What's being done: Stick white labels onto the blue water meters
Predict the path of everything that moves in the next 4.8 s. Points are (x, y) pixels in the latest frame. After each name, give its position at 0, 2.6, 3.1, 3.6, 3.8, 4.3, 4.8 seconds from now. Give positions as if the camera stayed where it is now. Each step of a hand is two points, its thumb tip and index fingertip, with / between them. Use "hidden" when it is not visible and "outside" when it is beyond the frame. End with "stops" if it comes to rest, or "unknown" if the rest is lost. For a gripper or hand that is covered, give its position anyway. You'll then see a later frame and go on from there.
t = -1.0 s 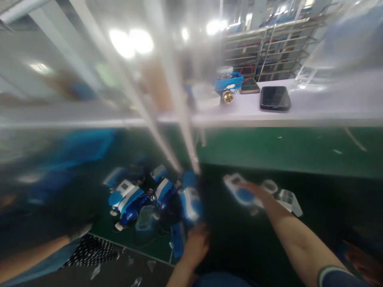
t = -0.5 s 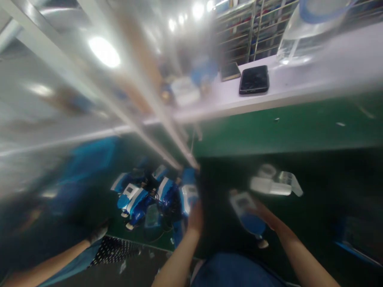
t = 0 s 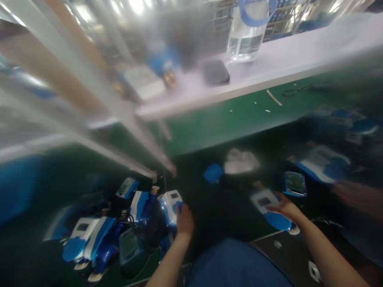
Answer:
small blue meter module: (213, 173) (214, 206) stops
small white label roll: (235, 156) hidden (231, 200) (226, 221) (226, 226) (228, 237) (215, 233)
left hand: (192, 214)/(192, 209) (213, 215)/(207, 194) (231, 204)/(212, 189) (229, 225)/(220, 210) (227, 226)/(220, 214) (223, 227)/(215, 215) (217, 236)/(204, 222)

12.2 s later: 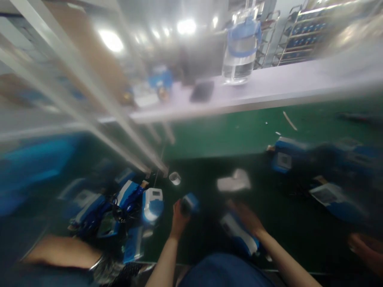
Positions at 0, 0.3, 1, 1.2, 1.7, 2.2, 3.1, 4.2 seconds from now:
small blue meter module: (190, 204) (191, 202) (196, 198) stops
long white label strip: (230, 184) (230, 184) (207, 197) (201, 200) (186, 210) (181, 221) (184, 236) (187, 236)
right hand: (235, 213)/(237, 206) (223, 191)/(225, 189) (212, 193)/(209, 194) (204, 190)/(203, 191) (199, 203)/(200, 202) (194, 221)/(194, 223) (240, 213)/(238, 210) (234, 216)/(236, 218)

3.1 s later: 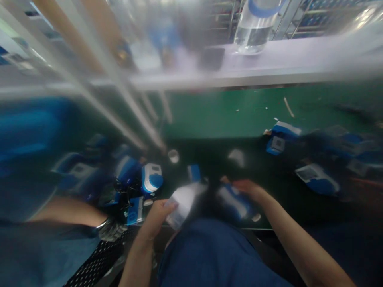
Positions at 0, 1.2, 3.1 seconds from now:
long white label strip: (184, 202) (187, 203) (193, 161)
left hand: (179, 199)/(179, 203) (184, 203)/(183, 207) (185, 160)/(180, 153)
right hand: (234, 186)/(232, 184) (228, 189)/(229, 191) (226, 161)/(222, 156)

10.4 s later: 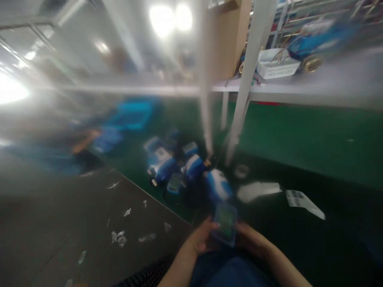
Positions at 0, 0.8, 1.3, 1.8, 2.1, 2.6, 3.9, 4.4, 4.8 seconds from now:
blue and white water meter: (219, 186) (220, 189) (221, 197) (222, 205) (226, 202) (234, 212) (222, 214) (224, 215) (229, 209)
small blue meter module: (225, 223) (282, 264) (310, 276) (309, 237) (305, 230) (291, 241) (288, 236) (301, 234) (301, 234)
short white label strip: (304, 203) (304, 203) (304, 203) (304, 203) (304, 203) (304, 203) (304, 203) (302, 203) (297, 194)
left hand: (219, 224)/(222, 216) (220, 184)/(212, 174) unknown
right hand: (235, 223)/(226, 220) (289, 275)/(294, 263) (324, 266)/(314, 267) (297, 225)/(312, 226) (296, 239)/(307, 220) (304, 259)/(284, 226) (302, 249)/(279, 221) (301, 218)/(293, 209) (301, 207)/(293, 198)

